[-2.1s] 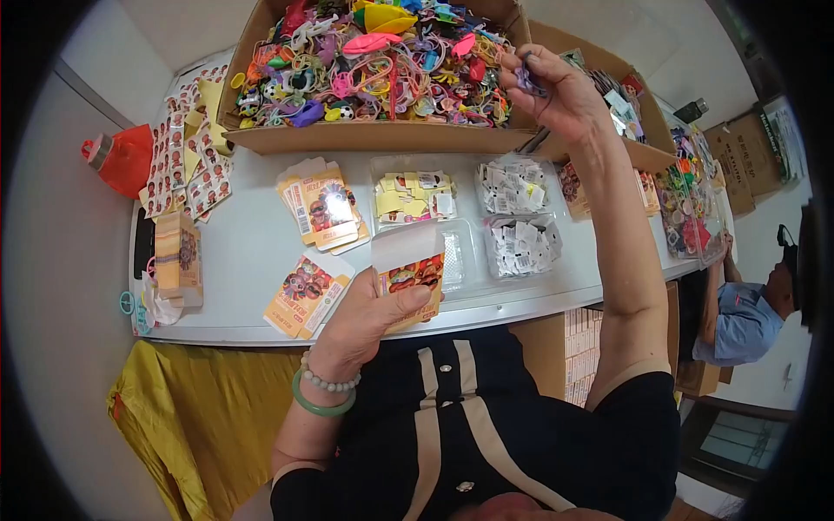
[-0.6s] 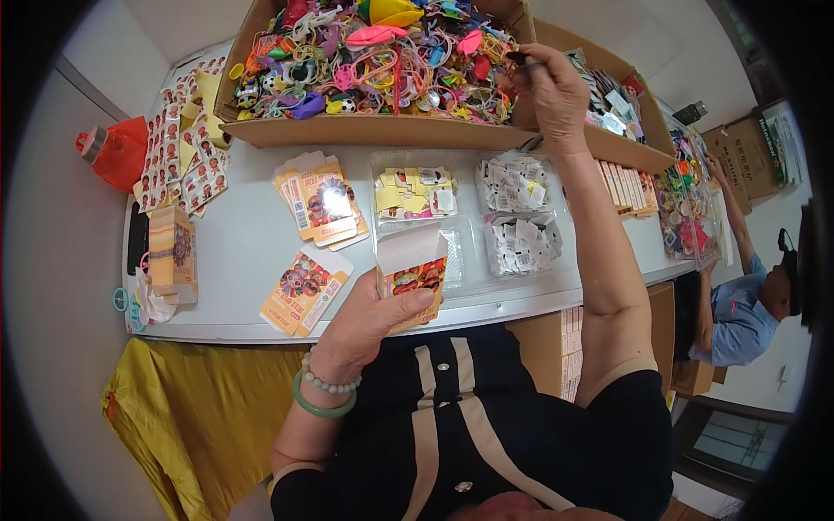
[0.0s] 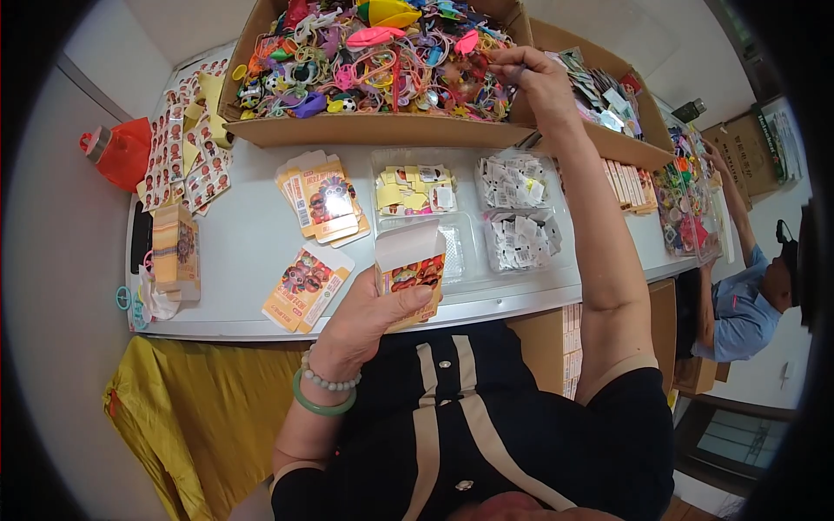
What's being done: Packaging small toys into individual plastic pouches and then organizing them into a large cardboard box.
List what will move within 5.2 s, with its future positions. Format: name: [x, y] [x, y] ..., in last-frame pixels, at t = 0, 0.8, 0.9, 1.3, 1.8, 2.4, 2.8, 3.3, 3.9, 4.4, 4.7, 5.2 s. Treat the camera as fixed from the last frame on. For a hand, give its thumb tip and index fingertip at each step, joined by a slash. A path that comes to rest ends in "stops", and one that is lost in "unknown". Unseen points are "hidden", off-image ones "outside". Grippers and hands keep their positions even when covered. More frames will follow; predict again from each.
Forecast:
small orange printed toy box: [412, 277] [413, 277] [405, 278] [418, 280] [423, 284] [428, 287] [431, 303] [437, 313] [446, 324] [458, 325] stops
small purple toy: [513, 74] [480, 74] [485, 76] [512, 86] [507, 114] [494, 167] hidden hidden hidden hidden hidden hidden
bright pink toy: [467, 42] [467, 42] [467, 42] [467, 42] [454, 54] [506, 127] [446, 285] [455, 312] [474, 316] [476, 316] [464, 325] [463, 321]
left hand: [427, 290]/[428, 263] [431, 289]/[434, 267] [426, 289]/[429, 265] [436, 295]/[435, 268] [442, 301]/[440, 274] [452, 320]/[445, 273] [464, 334]/[465, 284] [469, 341]/[468, 287] [476, 351]/[476, 300] [475, 351]/[480, 303] [474, 352]/[477, 304] [465, 349]/[467, 317]
right hand: [511, 63]/[500, 54] [483, 71]/[489, 68] [499, 76]/[502, 75] [513, 72]/[510, 64] [464, 59]/[461, 50] [520, 105]/[498, 94] [463, 293]/[458, 282] [477, 327]/[466, 308] [486, 319]/[484, 305] [523, 312]/[516, 303] [481, 340]/[481, 323] [530, 251]/[529, 242]

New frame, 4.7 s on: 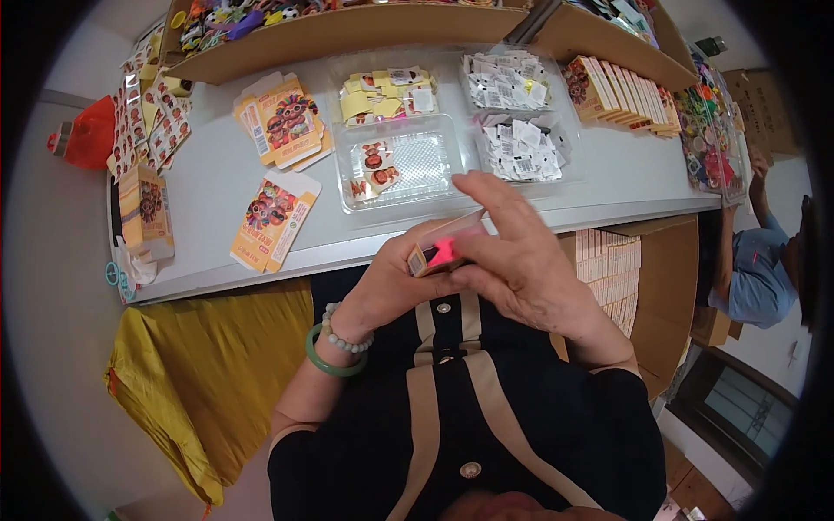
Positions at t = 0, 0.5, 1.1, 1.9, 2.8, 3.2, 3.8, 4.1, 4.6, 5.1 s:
small orange printed toy box: [440, 250] [443, 248] [444, 245] [447, 247] [383, 268] [388, 266] [421, 247] [432, 230] hidden hidden
bright pink toy: [443, 251] [445, 247] [447, 244] [448, 246] [387, 267] [393, 265] [425, 250] hidden hidden hidden
small white packet: hidden hidden [511, 147] [508, 176] hidden hidden hidden hidden hidden hidden
small yellow packet: hidden hidden hidden hidden hidden hidden [420, 98] [442, 189] hidden hidden
left hand: [464, 285]/[468, 224] [456, 280]/[459, 241] [459, 276]/[460, 236] [465, 278]/[466, 238] [404, 303]/[401, 247] [410, 299]/[409, 247] [445, 285]/[439, 232] [452, 255]/[447, 211] [508, 285]/[511, 265] [523, 290]/[525, 258]
right hand: [470, 270]/[469, 249] [533, 162]/[532, 152] [518, 169]/[523, 155] [510, 169]/[511, 166] [378, 177]/[387, 162] [384, 161]/[384, 152] [430, 109]/[432, 111] [457, 221]/[457, 206] [537, 279]/[539, 282] [548, 310]/[535, 306]

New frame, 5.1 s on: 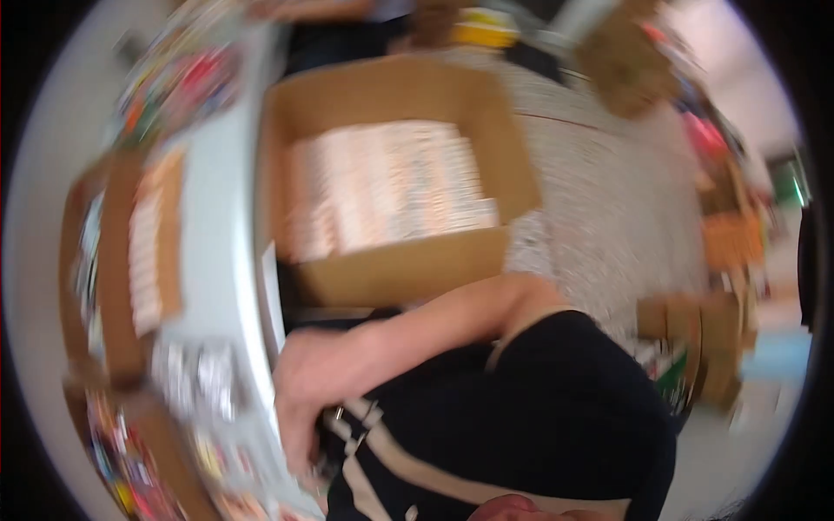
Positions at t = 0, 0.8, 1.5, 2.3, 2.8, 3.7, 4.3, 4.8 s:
small orange printed toy box: hidden [324, 462] [336, 460] [320, 450] [330, 431] [341, 452] [339, 461] [349, 455]
left hand: [315, 396]/[298, 374] [339, 468]/[313, 453] [322, 488]/[315, 468] [302, 469]/[303, 459] [324, 447]/[318, 439] [317, 472]/[313, 463] [339, 483]/[309, 474] [340, 475]/[317, 469]
right hand: [310, 414]/[309, 422] [296, 464]/[296, 462] [311, 471]/[315, 473] [303, 458]/[299, 459] [324, 435]/[316, 437] [309, 457]/[308, 462] [317, 468]/[307, 471] [329, 455]/[306, 463]

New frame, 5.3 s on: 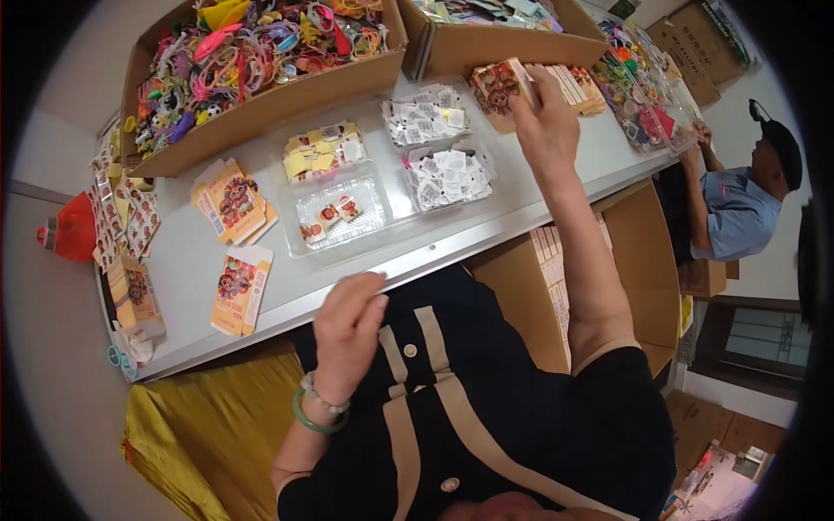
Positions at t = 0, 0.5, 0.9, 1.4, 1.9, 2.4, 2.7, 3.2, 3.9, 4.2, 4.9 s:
small orange printed toy box: [500, 92] [475, 91] [483, 101] [469, 92] [460, 81] [597, 233] [595, 288] [484, 269] [464, 285] [475, 277] [455, 283]
stack of orange toy boxes: [537, 86] [537, 86] [537, 86] [527, 83] [535, 102] [659, 255] [629, 298] [529, 280] [512, 283] [522, 282] [615, 344]
left hand: [379, 298]/[378, 279] [409, 258]/[428, 225] [394, 250]/[398, 243] [389, 279]/[394, 268] [364, 296]/[369, 285] [401, 281]/[424, 273] [466, 299]/[474, 286] [507, 290]/[484, 237] [485, 284]/[472, 258] [492, 289]/[484, 262] [461, 264]/[461, 261]
right hand: [515, 102]/[525, 81] [491, 103]/[496, 83] [544, 102]/[559, 86] [469, 99]/[499, 76] [470, 110]/[490, 85] [595, 247]/[628, 229] [592, 310]/[621, 284] [501, 300]/[528, 261] [498, 294]/[509, 275] [494, 302]/[518, 269] [608, 337]/[623, 346]

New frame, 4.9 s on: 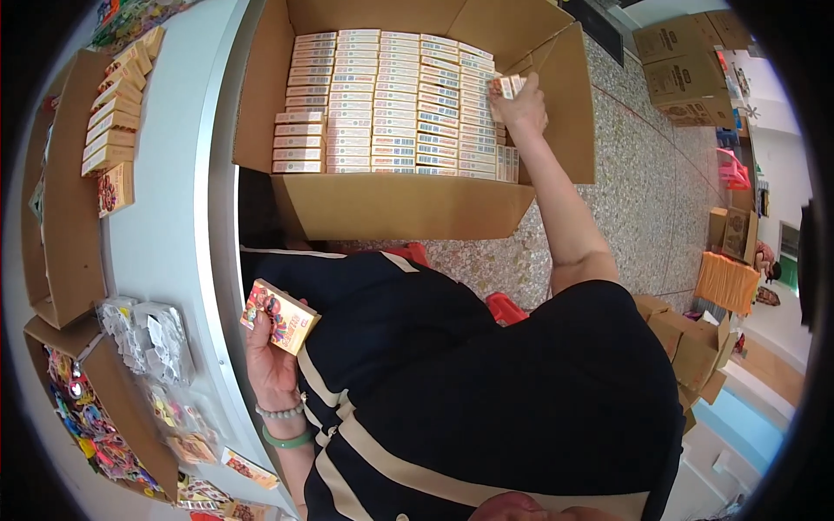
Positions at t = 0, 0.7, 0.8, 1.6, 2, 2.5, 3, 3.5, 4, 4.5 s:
small orange printed toy box: [280, 317] [283, 317] [285, 317] [293, 308] [255, 332] [253, 346] [255, 341] [264, 344] [286, 322] [273, 330]
stack of orange toy boxes: [508, 91] [512, 119] [512, 119] hidden hidden hidden hidden [500, 134] stops
stack of orange toy boxes: [111, 158] [111, 158] [111, 158] [111, 158] [111, 158] [105, 158] [105, 171] [105, 185] [146, 199] [265, 42]
left hand: [256, 315]/[265, 295] [260, 317]/[269, 295] [260, 317]/[269, 295] [283, 313]/[282, 287] [249, 345]/[241, 312] [249, 358]/[239, 322] [251, 352]/[242, 319] [257, 356]/[245, 324] [282, 332]/[275, 304] [262, 341]/[252, 316]
right hand: [493, 93]/[522, 78] [502, 120]/[517, 104] [502, 121]/[515, 105] [466, 116]/[465, 108] [149, 189]/[132, 178] [123, 162]/[101, 151] [123, 168]/[102, 149] [116, 209]/[114, 172] [155, 219]/[144, 170] [282, 70]/[267, 51]

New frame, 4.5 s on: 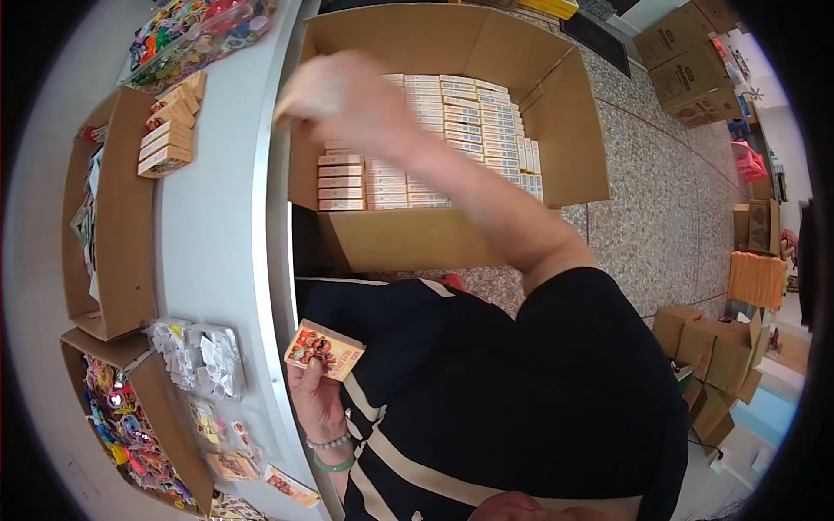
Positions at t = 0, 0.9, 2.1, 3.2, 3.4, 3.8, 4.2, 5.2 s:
small orange printed toy box: [325, 350] [346, 339] [360, 326] [351, 330] [350, 329] [350, 330] [348, 331] [339, 332]
stack of orange toy boxes: [310, 94] [523, 100] [523, 109] stops
left hand: [314, 360]/[304, 338] [336, 346]/[325, 328] [350, 332]/[341, 313] [342, 338]/[335, 317] [338, 334]/[334, 314] [339, 338]/[334, 317] [337, 338]/[331, 317] [326, 344]/[321, 323]
right hand: [328, 118]/[313, 101] [517, 110]/[531, 90] [517, 119]/[519, 102] [516, 125]/[514, 123] [517, 122]/[519, 117] [515, 132]/[515, 126] [532, 115]/[527, 109] [532, 156]/[531, 154]

